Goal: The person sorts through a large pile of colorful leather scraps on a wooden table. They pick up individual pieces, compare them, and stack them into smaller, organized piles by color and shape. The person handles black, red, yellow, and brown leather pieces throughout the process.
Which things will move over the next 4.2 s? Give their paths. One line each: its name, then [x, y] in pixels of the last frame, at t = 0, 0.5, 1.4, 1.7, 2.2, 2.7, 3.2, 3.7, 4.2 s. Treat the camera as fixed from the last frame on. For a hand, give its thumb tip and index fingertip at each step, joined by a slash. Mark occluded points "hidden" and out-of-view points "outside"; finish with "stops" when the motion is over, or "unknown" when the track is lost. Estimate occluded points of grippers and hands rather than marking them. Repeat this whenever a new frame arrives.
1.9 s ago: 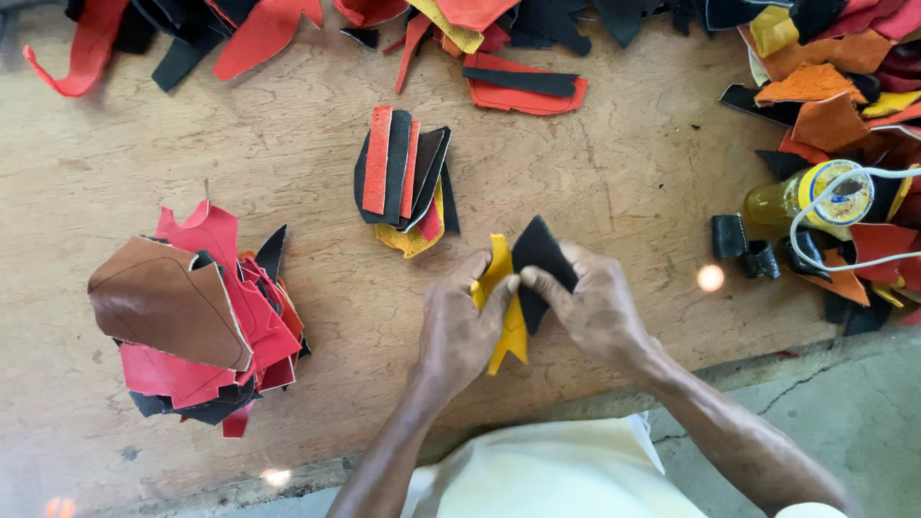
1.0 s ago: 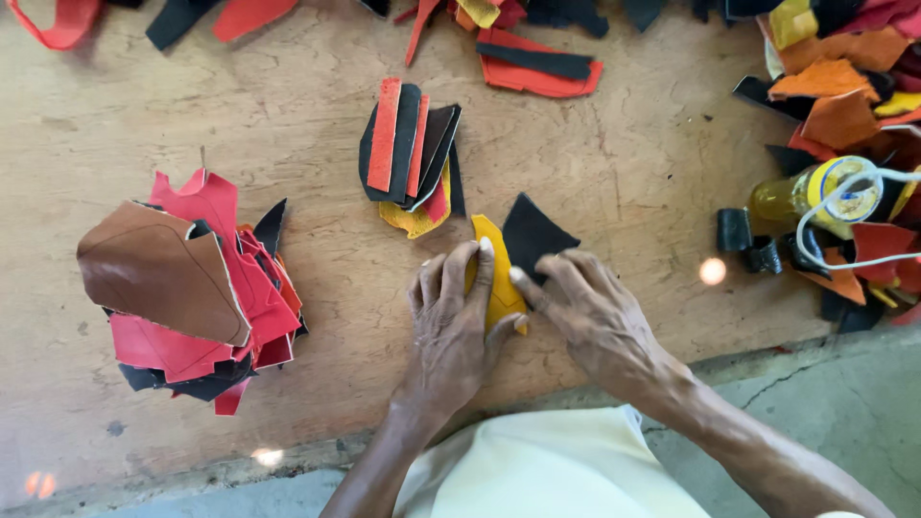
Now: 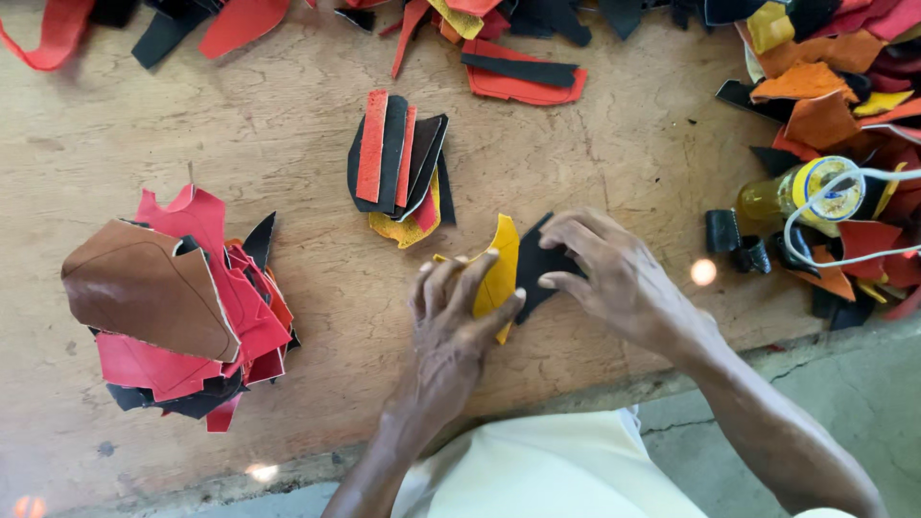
yellow star-shaped leather piece: [495, 273] [492, 255] [499, 264] [499, 259] [500, 279] [493, 262] [466, 242] [63, 265] [91, 262]
large black flared leather piece: [541, 265] [542, 269] [541, 269] [538, 265] [554, 289] [515, 345] [477, 330] [75, 379] [109, 353]
left hand: [486, 331]/[519, 292] [507, 329]/[514, 289] [484, 332]/[489, 318] [508, 315]/[492, 290] [505, 317]/[471, 250] [468, 293]/[461, 251] [350, 275]/[405, 252] [391, 289]/[410, 258] [407, 283]/[412, 263]
right hand: [545, 285]/[543, 244] [519, 247]/[520, 213] [515, 315]/[525, 214] [529, 315]/[519, 215] [528, 239]/[527, 203] [543, 303]/[545, 260] [518, 301]/[523, 274] [166, 347]/[137, 285] [219, 355]/[182, 279]

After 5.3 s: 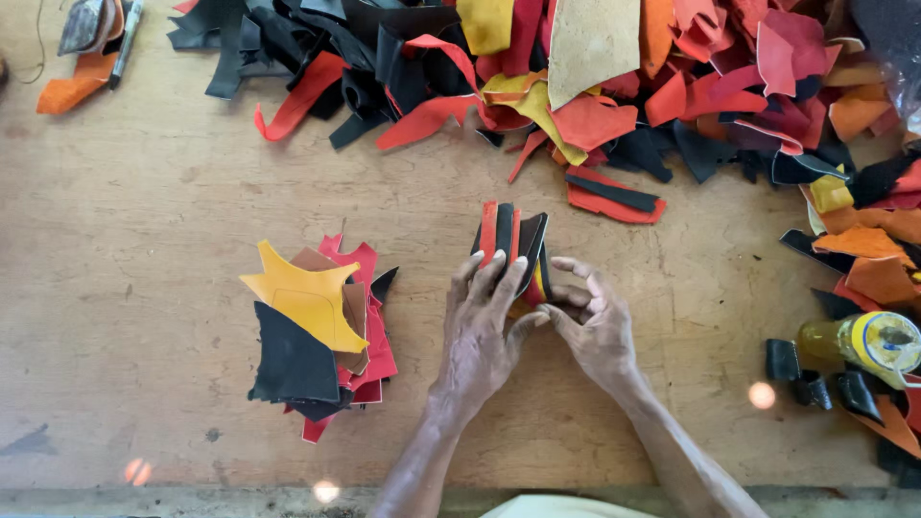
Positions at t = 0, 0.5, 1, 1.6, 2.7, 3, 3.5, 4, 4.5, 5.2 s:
rounded yellow leather piece: [538, 288] [538, 288] [532, 290] [547, 306] [567, 309] [557, 334] [534, 318] [533, 317] [533, 326] [533, 328]
small black rectangular leather piece: [547, 276] [547, 276] [538, 286] [559, 290] [557, 353] [552, 379] [623, 343] [587, 348] [587, 354] [585, 356]
small leather stack with red and black striped top: [508, 248] [507, 257] [500, 254] [485, 253] [472, 265] stops
left hand: [540, 319]/[521, 262] [528, 307]/[524, 277] [520, 314]/[527, 294] [498, 300]/[507, 258] [543, 322]/[551, 296] [550, 332]/[563, 321] [534, 338]/[519, 301] [540, 334]/[528, 299] [543, 337]/[540, 313] [542, 340]/[538, 318]
right hand: [543, 310]/[554, 263] [537, 321]/[554, 270] [537, 319]/[533, 286] [574, 322]/[564, 302] [574, 363]/[564, 315] [575, 380]/[567, 371] [622, 340]/[630, 306] [607, 334]/[593, 311] [583, 347]/[584, 316] [580, 348]/[581, 317]

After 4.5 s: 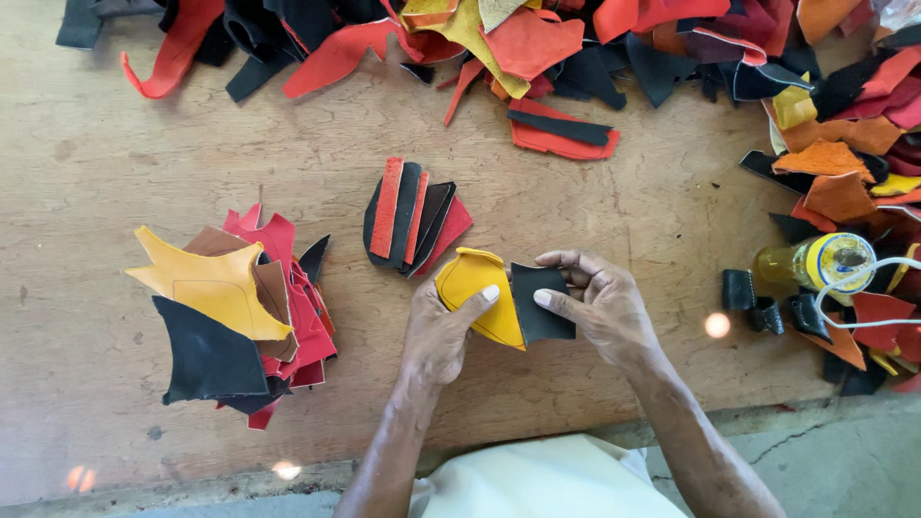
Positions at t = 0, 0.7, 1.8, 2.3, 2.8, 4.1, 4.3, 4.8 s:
rounded yellow leather piece: [479, 291] [480, 293] [475, 294] [514, 282] [561, 284] [536, 314] stops
small black rectangular leather piece: [543, 304] [541, 306] [551, 293] [546, 324] [500, 319] [483, 309] stops
left hand: [496, 291]/[492, 263] [495, 293]/[490, 268] [497, 289]/[475, 261] [528, 321]/[517, 268] [497, 299]/[497, 277] [491, 286]/[487, 270] stops
right hand: [538, 297]/[539, 262] [536, 298]/[536, 264] [565, 284]/[580, 255] [563, 297]/[584, 250] [566, 296]/[556, 263] [529, 301]/[520, 264] stops

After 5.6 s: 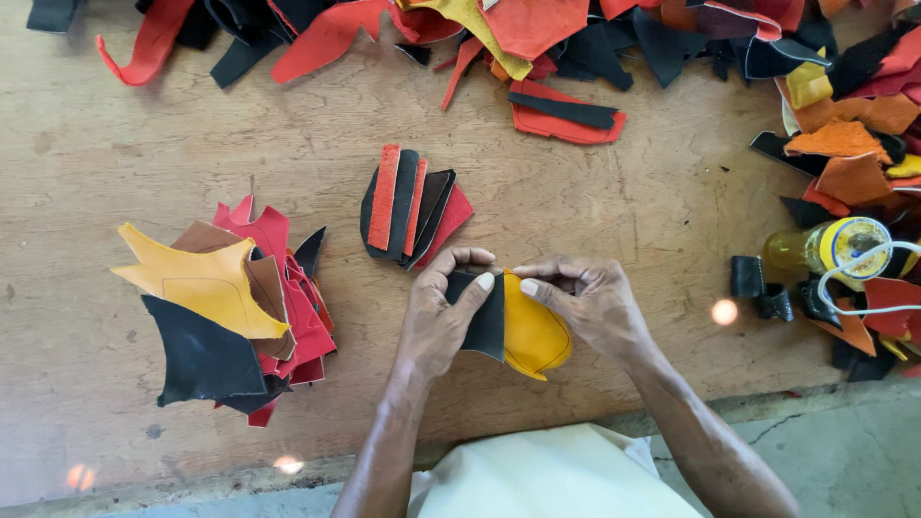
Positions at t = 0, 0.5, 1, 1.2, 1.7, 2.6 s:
rounded yellow leather piece: [534, 329] [540, 342] [539, 344] [540, 351] [542, 316] [559, 317]
left hand: [492, 278]/[491, 259] [500, 292]/[495, 265] [501, 290]/[494, 265] [506, 294]/[503, 268] [482, 275]/[477, 249] [498, 297]/[502, 296]
right hand: [526, 290]/[520, 272] [519, 295]/[516, 284] [516, 292]/[514, 283] [515, 292]/[515, 286] [528, 304]/[519, 284] [534, 295]/[519, 298]

